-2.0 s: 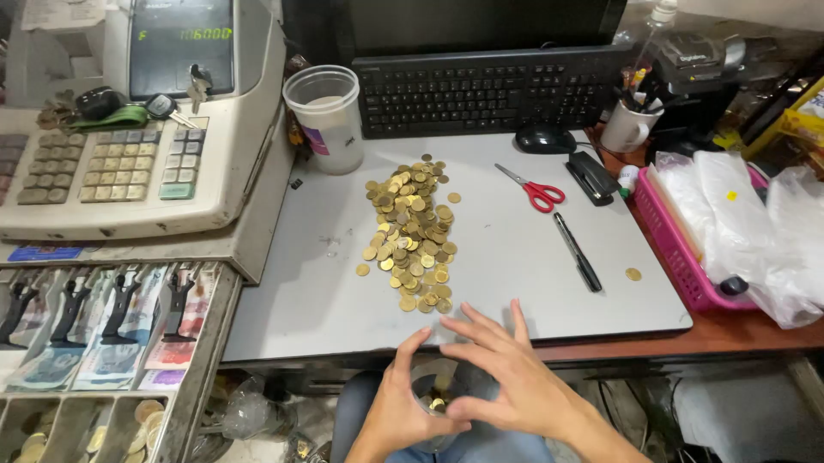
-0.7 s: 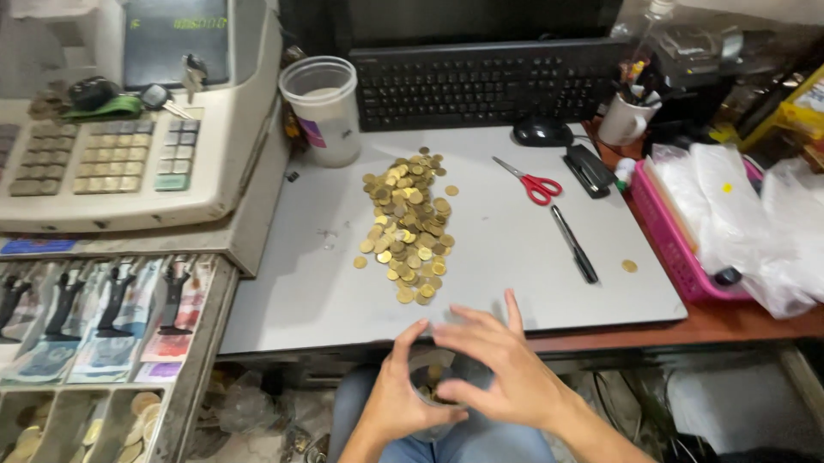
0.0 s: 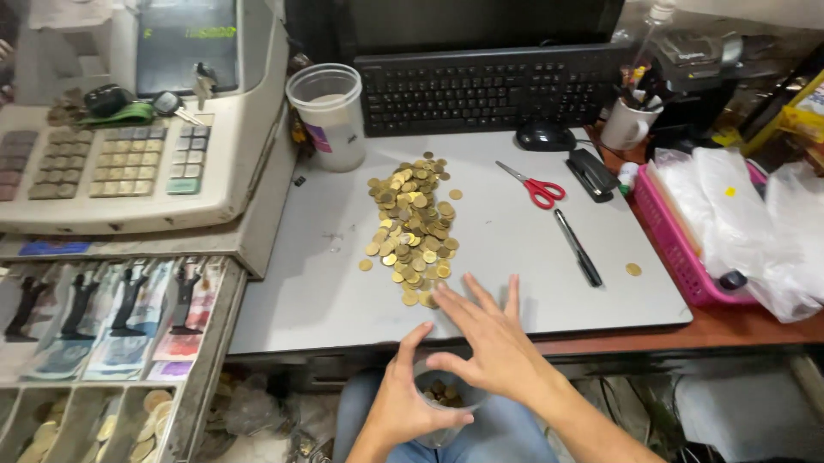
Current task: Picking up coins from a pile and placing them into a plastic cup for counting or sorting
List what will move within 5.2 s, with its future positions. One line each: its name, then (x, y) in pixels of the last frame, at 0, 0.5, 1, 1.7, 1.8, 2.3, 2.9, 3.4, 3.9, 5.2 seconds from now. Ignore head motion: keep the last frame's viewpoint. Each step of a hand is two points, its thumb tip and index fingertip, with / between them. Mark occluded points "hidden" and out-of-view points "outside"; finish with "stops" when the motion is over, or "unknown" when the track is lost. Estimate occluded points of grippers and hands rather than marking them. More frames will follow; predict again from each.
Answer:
clear plastic cup: (448, 385) (441, 385) (429, 383) (431, 380) (429, 384) (430, 382) (447, 380) (456, 383) stops
left hand: (471, 418)/(431, 324) (465, 415)/(417, 320) (453, 408)/(406, 322) (454, 412)/(405, 326) (455, 413)/(406, 325) (453, 413)/(407, 325) (467, 414)/(423, 320) (480, 415)/(438, 322) stops
right hand: (427, 365)/(434, 292) (424, 380)/(427, 311) (422, 387)/(421, 329) (417, 351)/(420, 293) (417, 356)/(422, 296) (420, 319)/(426, 256) (430, 281)/(432, 222) (473, 319)/(474, 259) (484, 322)/(486, 300) (477, 341)/(479, 317)

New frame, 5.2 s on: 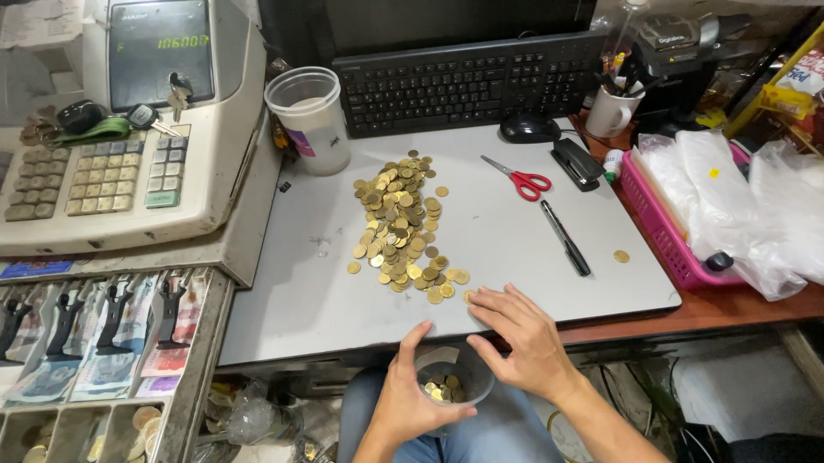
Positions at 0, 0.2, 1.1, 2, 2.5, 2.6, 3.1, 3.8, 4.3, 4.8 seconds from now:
right hand: (467, 337)/(468, 312) (466, 337)/(468, 311) (464, 393)/(456, 366) (466, 340)/(480, 280) (461, 375)/(459, 318) (465, 403)/(454, 335) (449, 388)/(446, 318) (447, 395)/(434, 327) (453, 400)/(439, 338) (457, 412)/(445, 347)

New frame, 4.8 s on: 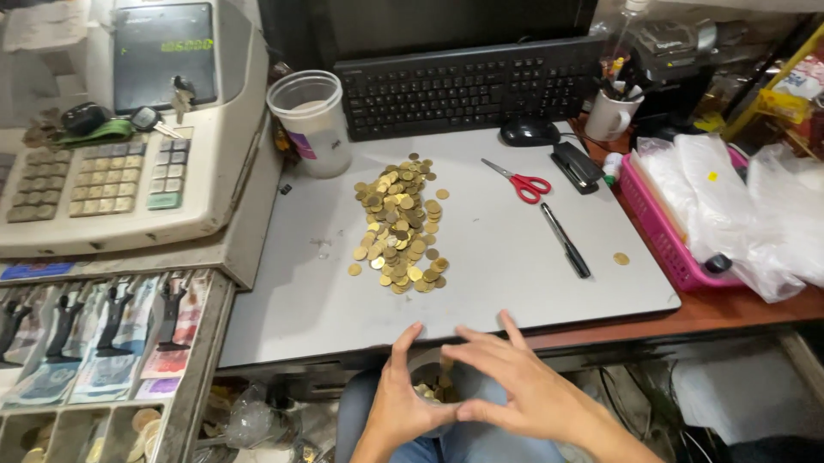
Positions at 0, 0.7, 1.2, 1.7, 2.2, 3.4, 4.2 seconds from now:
right hand: (458, 416)/(445, 351) (456, 388)/(448, 310) (454, 399)/(452, 309) (445, 334)/(467, 265) (436, 355)/(451, 287) (440, 356)/(437, 293) (455, 406)/(436, 344)

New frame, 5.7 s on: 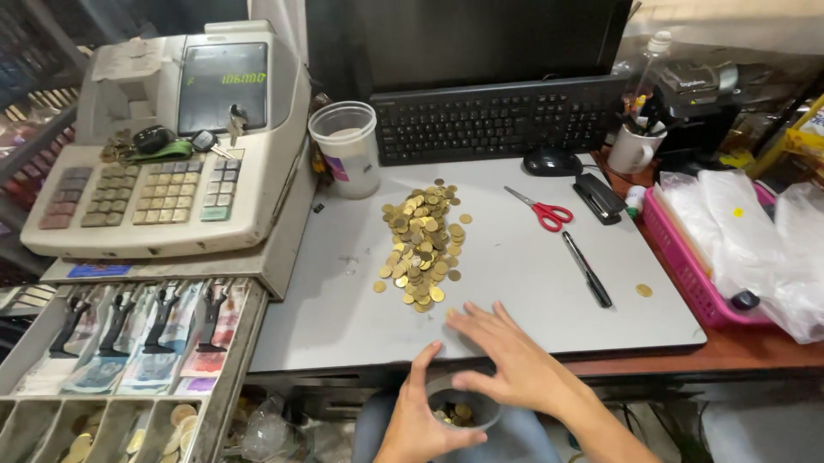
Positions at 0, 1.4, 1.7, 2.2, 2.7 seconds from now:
right hand: (452, 386)/(445, 320) (462, 344)/(452, 276) (485, 373)/(485, 294) (468, 398)/(476, 341) (458, 416)/(455, 343)

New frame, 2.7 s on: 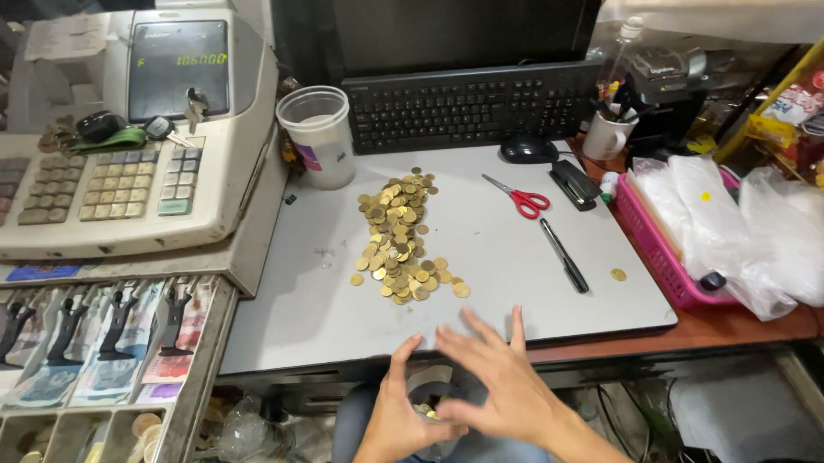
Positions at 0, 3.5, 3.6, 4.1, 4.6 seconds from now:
clear plastic cup: (442, 394) hidden (448, 347) (464, 303) (465, 283)
left hand: (468, 429)/(422, 338) (447, 367)/(449, 334) (449, 369)/(449, 324) (499, 337)/(440, 261) (505, 322)/(427, 255)
right hand: (437, 412)/(433, 338) (539, 351)/(529, 329) (542, 343)/(533, 322) (568, 319)/(563, 305) (541, 337)/(535, 324)

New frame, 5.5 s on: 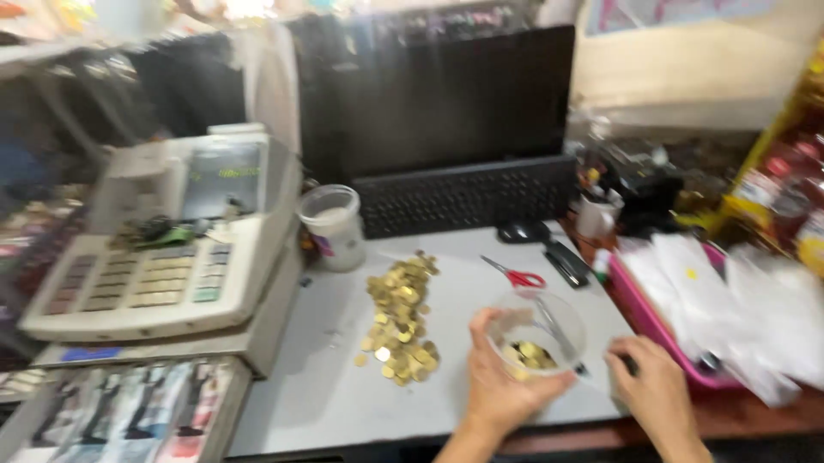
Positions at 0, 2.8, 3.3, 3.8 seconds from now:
clear plastic cup: (534, 340) hidden hidden outside
pile of gold coins: (399, 320) (388, 336) (401, 347) (393, 344)
right hand: (613, 360)/(612, 355) (402, 321)/(396, 303) (340, 322)/(346, 296) (364, 347)/(358, 326)

